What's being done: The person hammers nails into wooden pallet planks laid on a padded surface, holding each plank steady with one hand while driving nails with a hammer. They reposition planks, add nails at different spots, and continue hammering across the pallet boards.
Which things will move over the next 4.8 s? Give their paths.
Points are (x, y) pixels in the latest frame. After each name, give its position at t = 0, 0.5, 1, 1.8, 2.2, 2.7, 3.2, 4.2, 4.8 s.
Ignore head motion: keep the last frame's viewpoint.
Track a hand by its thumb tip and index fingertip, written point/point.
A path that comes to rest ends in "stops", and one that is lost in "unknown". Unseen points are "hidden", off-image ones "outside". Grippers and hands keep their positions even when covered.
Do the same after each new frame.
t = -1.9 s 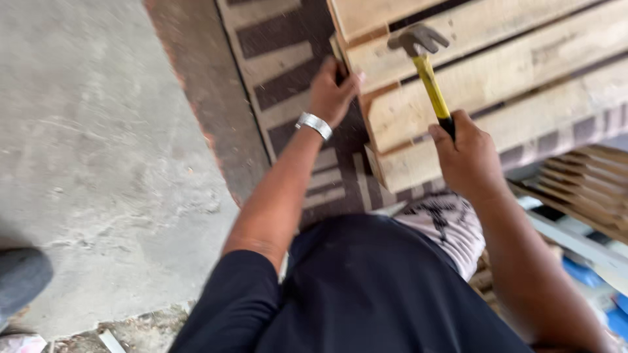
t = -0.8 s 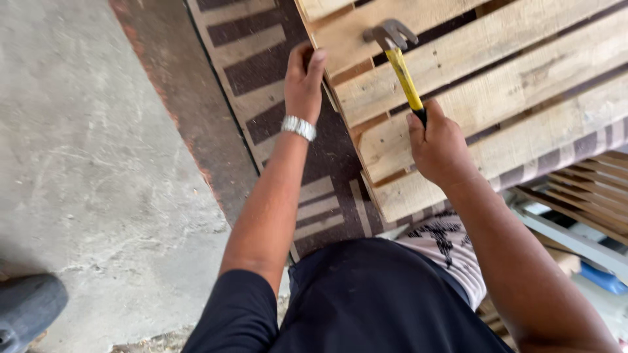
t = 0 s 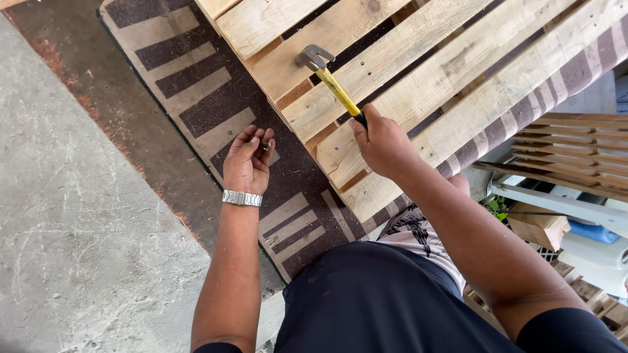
yellow-handled claw hammer: (335, 86) (335, 89) (334, 91) (336, 88) (334, 86) (342, 67) (348, 68) (346, 62) (368, 35)
single steel nail: (265, 146) (270, 163) (269, 153) (255, 75) (274, 49) (276, 53) (276, 57) (270, 60) (270, 60)
left hand: (258, 144)/(254, 132) (268, 166)/(265, 152) (262, 154)/(264, 143) (268, 70)/(269, 65) (280, 50)/(276, 47) (282, 54)/(277, 48) (280, 55)/(277, 50) (278, 81)/(275, 82) (279, 79)/(276, 84)
right hand: (352, 121)/(364, 126) (351, 123)/(361, 127) (351, 123)/(363, 127) (351, 121)/(363, 126) (353, 123)/(365, 127) (361, 109)/(368, 115) (357, 110)/(364, 117) (368, 106)/(372, 112) (370, 99)/(372, 106)

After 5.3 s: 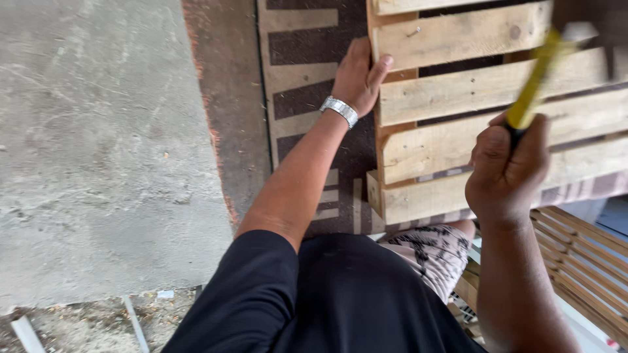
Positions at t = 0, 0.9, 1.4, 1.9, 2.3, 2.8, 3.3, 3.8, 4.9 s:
yellow-handled claw hammer: (540, 74) (595, 86) (521, 118) (446, 88) (598, 169) (438, 78) (447, 88) (448, 98) (450, 97)
left hand: (389, 56)/(378, 54) (390, 56)/(381, 42) (388, 56)/(380, 47) (384, 59)/(376, 41) (384, 59)/(373, 40) (388, 58)/(378, 38) (370, 61)/(361, 42) outside outside
right hand: (487, 128)/(483, 135) (542, 123)/(516, 123) (474, 119)/(473, 126) (441, 133)/(444, 139) (568, 137)/(546, 129) (447, 122)/(453, 126) (437, 131)/(437, 144) (439, 137)/(437, 150) (444, 135)/(440, 146)

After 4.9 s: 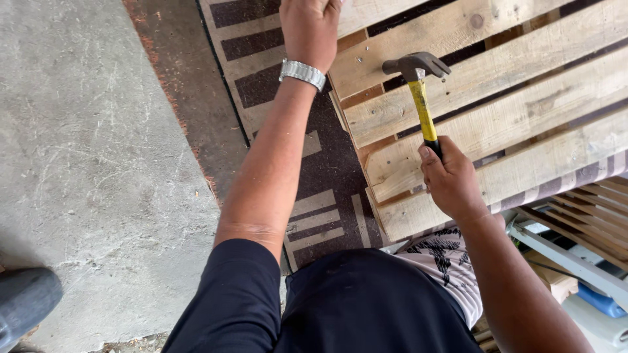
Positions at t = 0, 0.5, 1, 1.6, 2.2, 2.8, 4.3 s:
yellow-handled claw hammer: (421, 105) (447, 21) (395, 34) (414, 48) (404, 43) (402, 50) (507, 15)
left hand: outside/(332, 9) outside/(334, 11) (336, 1)/(332, 8) (325, 29)/(326, 21) (326, 31)/(328, 25) (321, 29)/(318, 16) (328, 27)/(333, 26)
right hand: (423, 147)/(424, 158) (427, 61)/(433, 75) (407, 68)/(417, 77) (418, 96)/(426, 107) (409, 89)/(420, 94) (406, 104)/(416, 108) (428, 85)/(425, 94)

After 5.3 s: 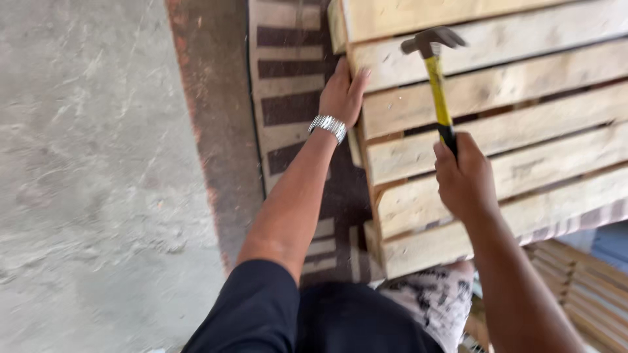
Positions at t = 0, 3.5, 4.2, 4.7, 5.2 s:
yellow-handled claw hammer: (438, 88) (436, 195) (440, 190) (445, 188) (491, 246)
bunch of dark nails: hidden hidden hidden (278, 119) (320, 241)
left hand: (366, 69)/(358, 64) outside outside (271, 90)/(278, 91) (322, 221)/(333, 220)
right hand: (456, 142)/(452, 151) (449, 222)/(464, 216) (454, 223)/(469, 214) (457, 222)/(470, 215) (472, 274)/(466, 279)

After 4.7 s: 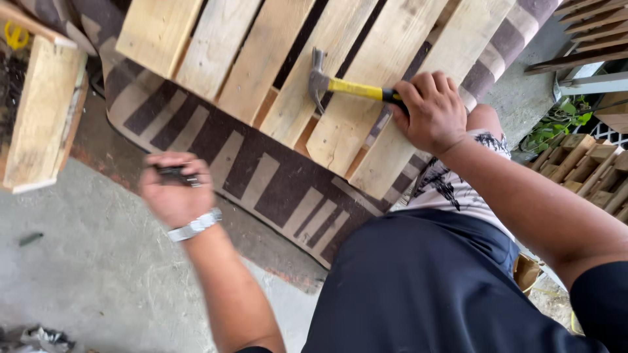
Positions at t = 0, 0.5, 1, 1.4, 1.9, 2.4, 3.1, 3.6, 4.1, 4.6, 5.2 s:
yellow-handled claw hammer: (353, 89) (452, 92) (439, 121) (438, 120) (440, 120) (435, 117) (439, 125) (442, 127) (432, 123) (426, 119) (413, 142)
bunch of dark nails: (175, 176) (302, 218) (314, 227) (319, 223) (313, 210) (307, 219) (311, 197) (306, 181) (316, 190) (325, 211) (315, 203)
left hand: (149, 165)/(150, 163) (289, 204)/(298, 195) (292, 208)/(305, 199) (303, 208)/(312, 196) (304, 214)/(305, 194) (289, 205)/(299, 209) (302, 175)/(314, 171) (315, 174)/(316, 161) (323, 188)/(331, 171) (321, 201)/(323, 198) (324, 195)/(325, 195)
right hand: (393, 105)/(398, 89) (457, 134)/(458, 142) (447, 162)/(450, 165) (446, 161)/(450, 163) (447, 160)/(451, 161) (441, 159)/(447, 159) (449, 169)/(451, 163) (452, 169)/(452, 164) (444, 166)/(446, 161) (432, 160)/(435, 159) (433, 174)/(436, 167)

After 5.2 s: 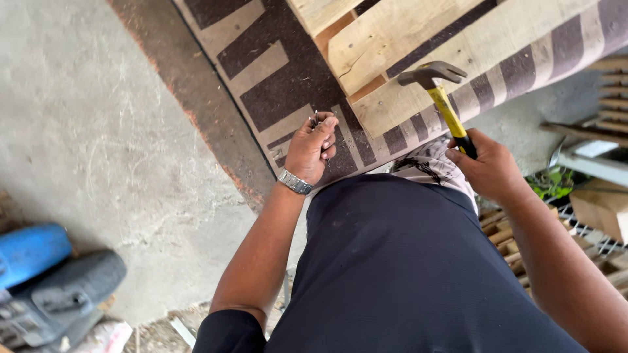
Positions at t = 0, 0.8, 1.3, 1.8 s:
yellow-handled claw hammer: (446, 110) (451, 104) (461, 102) (461, 112)
bunch of dark nails: (316, 126) (374, 135) (379, 135) (392, 128)
left hand: (330, 121)/(330, 122) (381, 123)/(379, 118) (385, 121)/(383, 116) (390, 123)/(389, 116)
right hand: (449, 152)/(454, 148) (484, 137)/(484, 134) (495, 136)/(498, 125) (498, 142)/(499, 132)

